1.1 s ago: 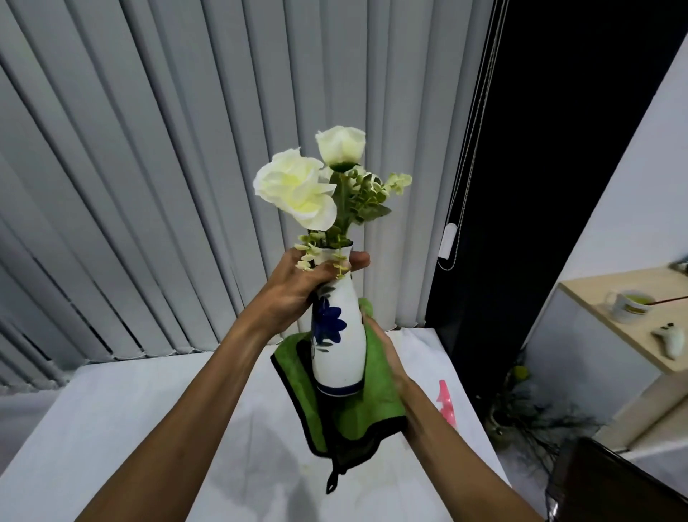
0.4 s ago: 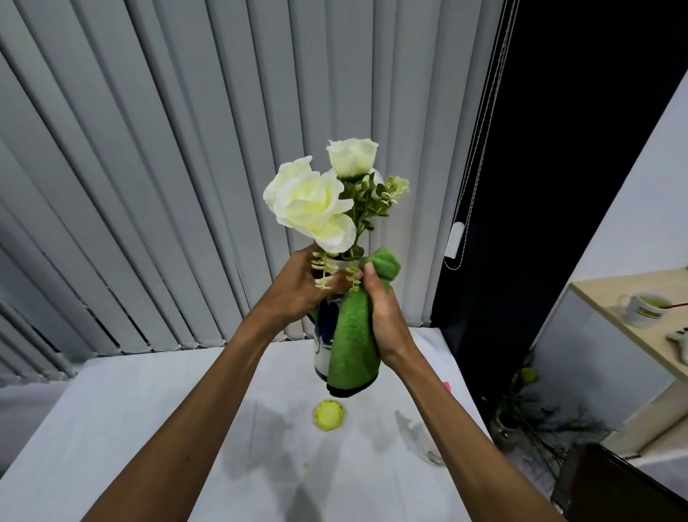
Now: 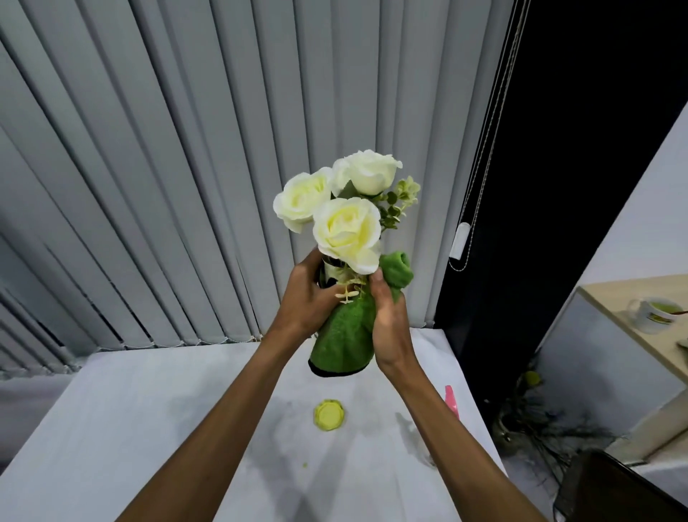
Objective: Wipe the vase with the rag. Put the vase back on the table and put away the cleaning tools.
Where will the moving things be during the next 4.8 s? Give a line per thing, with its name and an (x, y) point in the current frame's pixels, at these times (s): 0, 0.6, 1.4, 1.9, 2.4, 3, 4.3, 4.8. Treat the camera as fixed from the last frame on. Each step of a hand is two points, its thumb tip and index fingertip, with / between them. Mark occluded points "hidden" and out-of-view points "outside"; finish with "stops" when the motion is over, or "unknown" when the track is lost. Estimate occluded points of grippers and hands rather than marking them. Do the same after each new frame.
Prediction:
white and blue vase with white roses: (342, 285) (340, 331) (333, 382) (328, 392) stops
green rag with black trim: (349, 328) (366, 341) (375, 363) (379, 363) (372, 366) (380, 361) (354, 419) (338, 414)
left hand: (357, 280)/(349, 256) (354, 329)/(342, 306) (338, 379)/(336, 367) (314, 376)/(328, 376) (314, 373)/(322, 372) (324, 377)/(331, 387) (344, 490)/(310, 467) (380, 504)/(365, 470)
right hand: (369, 262)/(346, 264) (372, 312)/(361, 321) (396, 403)/(391, 412) (401, 405)/(395, 411) (399, 410)/(390, 414) (399, 415)/(391, 415) (382, 480)/(400, 447) (407, 485)/(417, 487)

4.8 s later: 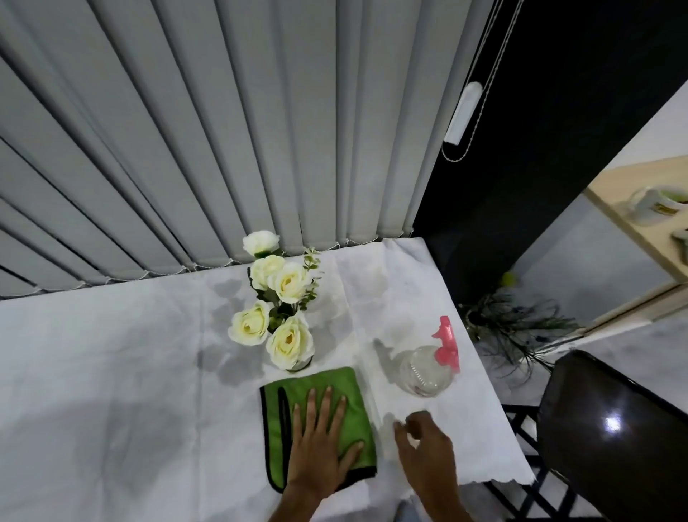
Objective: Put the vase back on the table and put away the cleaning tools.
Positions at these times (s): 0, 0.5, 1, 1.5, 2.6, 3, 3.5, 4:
green rag with black trim: (317, 427) (317, 427) (287, 497) outside outside outside outside outside
clear spray bottle with pink trigger: (430, 364) (435, 368) (435, 370) (452, 392) outside outside outside outside
left hand: (361, 445)/(341, 408) (320, 457)/(301, 417) (249, 459)/(199, 468) (272, 489)/(260, 484) outside outside/(685, 436) (631, 429)/(598, 408) (608, 414)/(579, 397)
right hand: (393, 427)/(404, 428) (416, 362)/(442, 340) (417, 348)/(433, 323) (430, 361)/(434, 353) outside outside outside outside

